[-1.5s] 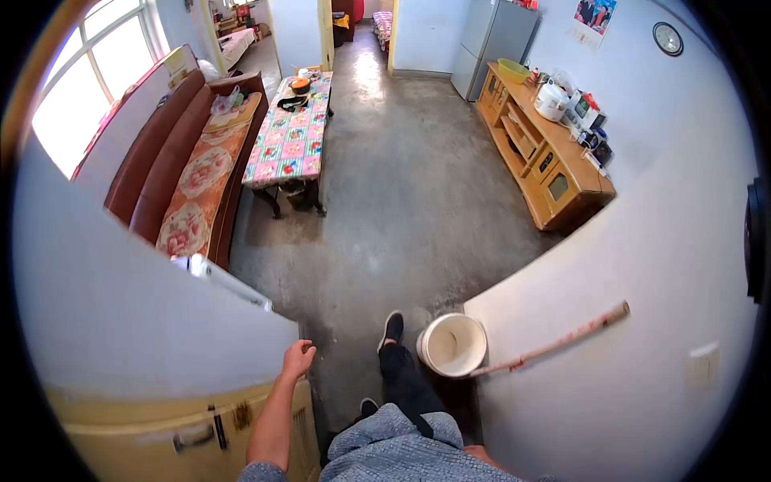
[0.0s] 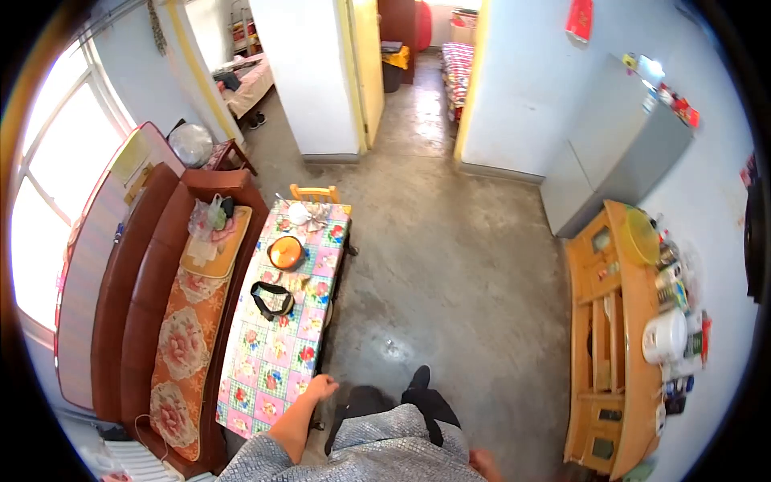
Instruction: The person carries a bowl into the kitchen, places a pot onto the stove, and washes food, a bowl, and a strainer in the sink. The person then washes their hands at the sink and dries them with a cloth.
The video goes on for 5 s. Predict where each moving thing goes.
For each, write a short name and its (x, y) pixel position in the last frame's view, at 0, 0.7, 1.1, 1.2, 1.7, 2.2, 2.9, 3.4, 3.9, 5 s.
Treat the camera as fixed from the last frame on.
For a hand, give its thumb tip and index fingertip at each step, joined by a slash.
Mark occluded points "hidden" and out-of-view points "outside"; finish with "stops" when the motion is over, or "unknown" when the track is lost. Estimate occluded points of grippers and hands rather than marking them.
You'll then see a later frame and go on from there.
pale yellow towel: (130, 160) (130, 160) (130, 160) (130, 160) (130, 160) (130, 160) (126, 158) (169, 149) (226, 147) (223, 123)
left hand: (338, 386)/(332, 381) (355, 218)/(352, 223) (342, 142)/(344, 146) (333, 141)/(334, 146) (281, 151)/(283, 155) (230, 153)/(231, 158) (233, 148)/(237, 154) (237, 138)/(234, 150) (220, 134)/(220, 145) (197, 94)/(195, 96)
right hand: (471, 450)/(466, 452) (478, 242)/(478, 249) (444, 170)/(447, 181) (436, 151)/(441, 163) (364, 114)/(364, 116) (212, 120)/(211, 123) (136, 146)/(136, 148) (187, 128)/(187, 133) (233, 135)/(237, 144) (218, 116)/(219, 125)

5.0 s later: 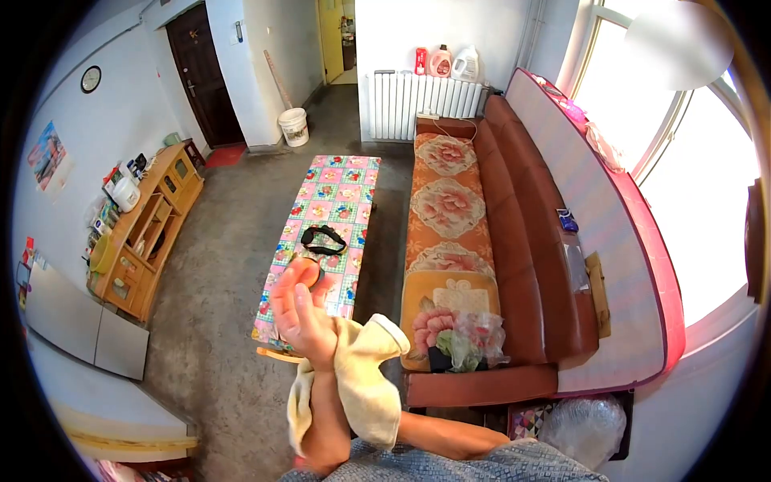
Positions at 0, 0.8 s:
pale yellow towel: (359, 380) (376, 409)
left hand: (301, 285)/(295, 269) (321, 405)/(373, 363)
right hand: (344, 361)/(338, 342) (361, 391)/(343, 380)

